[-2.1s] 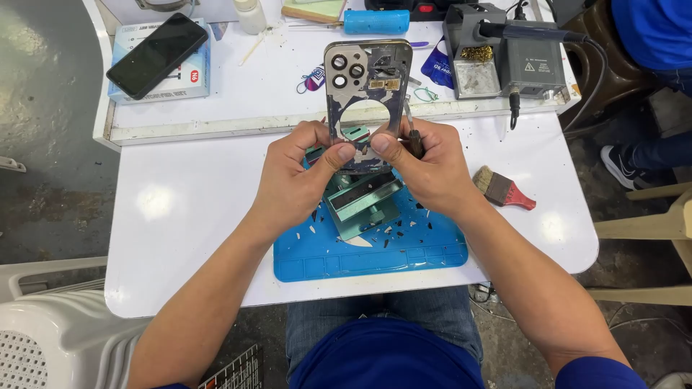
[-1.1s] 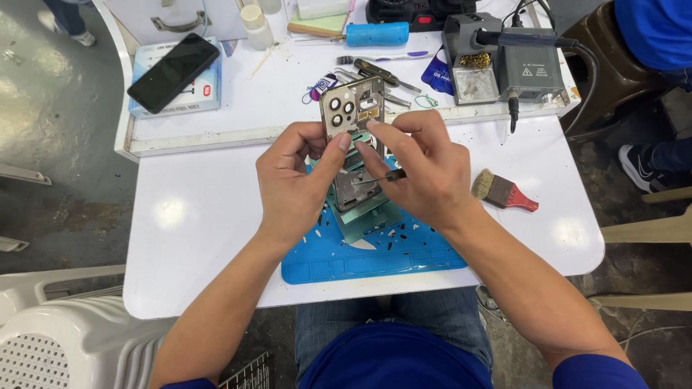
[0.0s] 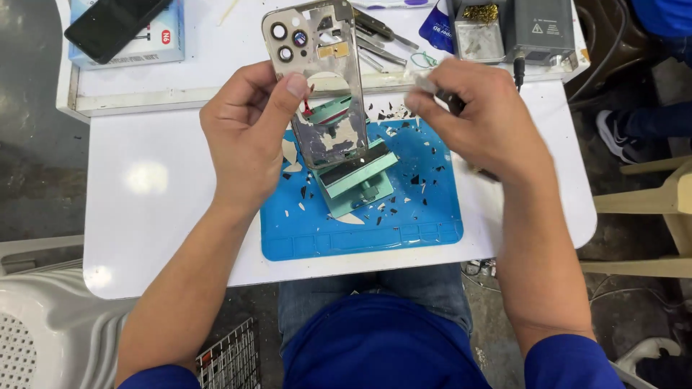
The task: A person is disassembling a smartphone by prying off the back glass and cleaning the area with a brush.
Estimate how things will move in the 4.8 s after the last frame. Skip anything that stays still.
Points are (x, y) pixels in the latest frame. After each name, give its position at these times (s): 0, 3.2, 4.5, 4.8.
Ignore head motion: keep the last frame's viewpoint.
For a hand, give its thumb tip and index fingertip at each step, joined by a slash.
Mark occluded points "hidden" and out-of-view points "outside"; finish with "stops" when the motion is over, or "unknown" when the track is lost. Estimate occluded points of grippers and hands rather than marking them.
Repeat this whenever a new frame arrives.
silver smartphone housing: (319, 86) (220, 74) (369, 131) (369, 135)
red-handled brush: hidden (366, 107) (504, 176) (504, 176)
dark-handled scraper knife: (446, 99) (390, 85) (546, 160) (495, 150)
left hand: (295, 80)/(295, 74) (177, 41)/(156, 79) (382, 89)/(381, 96) (345, 113)/(337, 68)
right hand: (406, 96)/(423, 103) (359, 92)/(380, 96) (519, 155)/(517, 151) (472, 141)/(454, 129)

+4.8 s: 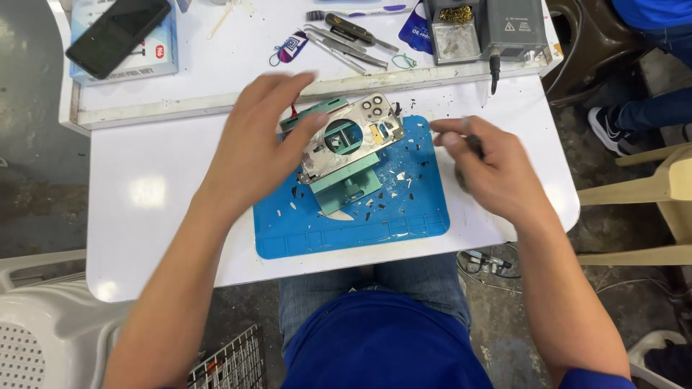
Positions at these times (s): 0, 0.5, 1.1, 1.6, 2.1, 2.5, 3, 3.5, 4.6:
silver smartphone housing: (348, 136) (330, 142) (317, 149) (312, 152) (312, 153) (313, 152) (313, 151) (312, 151) (333, 140)
dark-handled scraper knife: (471, 145) (410, 133) (391, 209) (370, 205) (371, 209) (371, 209) (395, 192) (391, 189) (414, 138)
left hand: (323, 116)/(315, 75) (284, 164)/(275, 136) (289, 201)/(273, 135) (293, 204)/(265, 142) (294, 201)/(265, 141) (295, 203)/(266, 139) (292, 224)/(263, 137) (292, 216)/(269, 142) (298, 193)/(267, 121)
right hand: (449, 137)/(432, 128) (391, 137)/(378, 126) (364, 198)/(374, 208) (350, 193)/(372, 200) (357, 189)/(372, 202) (354, 190)/(376, 204) (367, 174)/(392, 137) (361, 176)/(370, 141) (385, 135)/(390, 114)

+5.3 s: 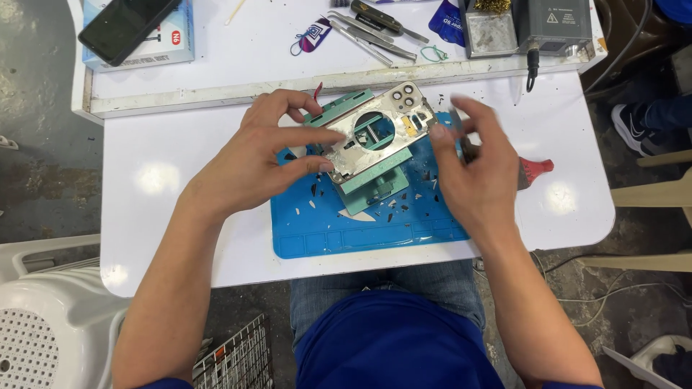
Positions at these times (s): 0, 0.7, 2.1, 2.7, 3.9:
dark-handled scraper knife: (466, 145) (403, 210) (412, 207) (398, 208) (420, 206)
left hand: (329, 168)/(344, 143) (330, 176)/(348, 164) (331, 175)/(350, 178) (357, 171)/(345, 102) (308, 128)/(314, 81)
right hand: (432, 137)/(448, 111) (383, 192)/(401, 200) (375, 196)/(400, 195) (380, 191)/(398, 195) (390, 197)/(390, 200)

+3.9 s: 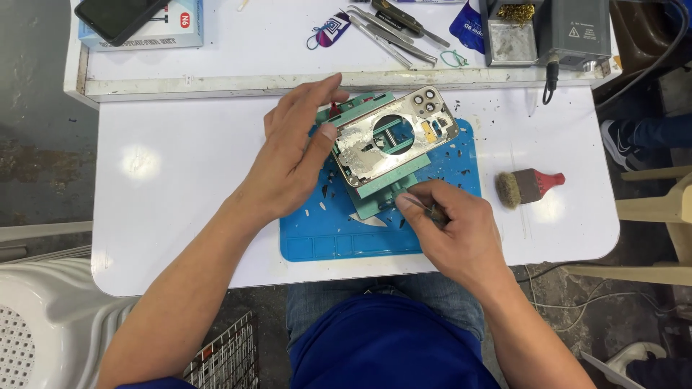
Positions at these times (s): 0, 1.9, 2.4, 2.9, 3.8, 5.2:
dark-handled scraper knife: (435, 214) (542, 216) (531, 215) (530, 207) (537, 174) (453, 163)
right hand: (404, 203)/(403, 205) (522, 201)/(510, 200) (512, 201)/(501, 199) (511, 198)/(496, 193) (530, 183)/(515, 160) (447, 158)/(447, 145)

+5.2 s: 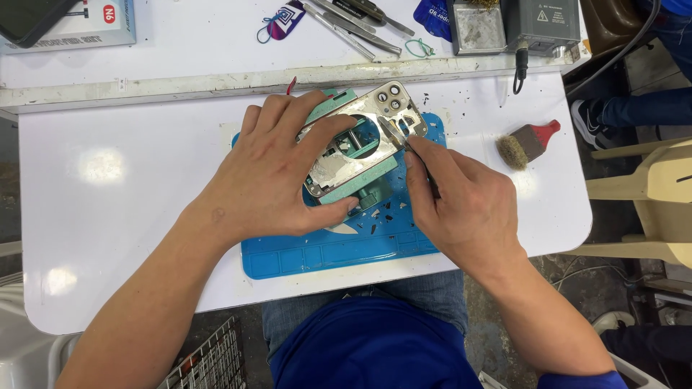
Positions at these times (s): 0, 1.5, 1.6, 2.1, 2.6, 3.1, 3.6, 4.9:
dark-handled scraper knife: (419, 162) (396, 146) (401, 149) (397, 151) (392, 151) (398, 150) (392, 150) (405, 145)
left hand: (353, 204)/(349, 124) (349, 204)/(358, 121) (350, 203)/(358, 120) (352, 204)/(353, 116) (349, 205)/(347, 115) (350, 204)/(341, 107) (350, 204)/(343, 104) (353, 204)/(337, 98)
right hand: (413, 157)/(413, 143) (415, 157)/(407, 142) (417, 159)/(414, 144) (416, 161)/(411, 148) (410, 164)/(406, 154) (412, 154)/(411, 148) (412, 160)/(409, 158) (416, 149)/(416, 137)

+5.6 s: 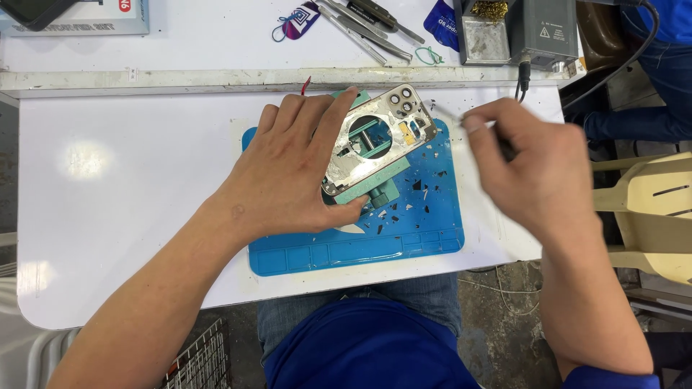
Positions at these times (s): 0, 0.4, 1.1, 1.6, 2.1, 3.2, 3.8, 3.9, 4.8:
dark-handled scraper knife: (492, 137) (469, 112) hidden hidden hidden (427, 49) stops
metal tweezers: (375, 39) (375, 39) (375, 39) (375, 39) (361, 28) (491, 157) (446, 144) (441, 146) (425, 136)
right hand: (472, 124)/(467, 121) (473, 115)/(469, 110) (374, 26)/(379, 32) (352, 7)/(353, 2) (408, 49)/(412, 48) (480, 146)/(492, 146) (437, 146)/(425, 129) (432, 142)/(424, 129) (426, 132)/(426, 122)

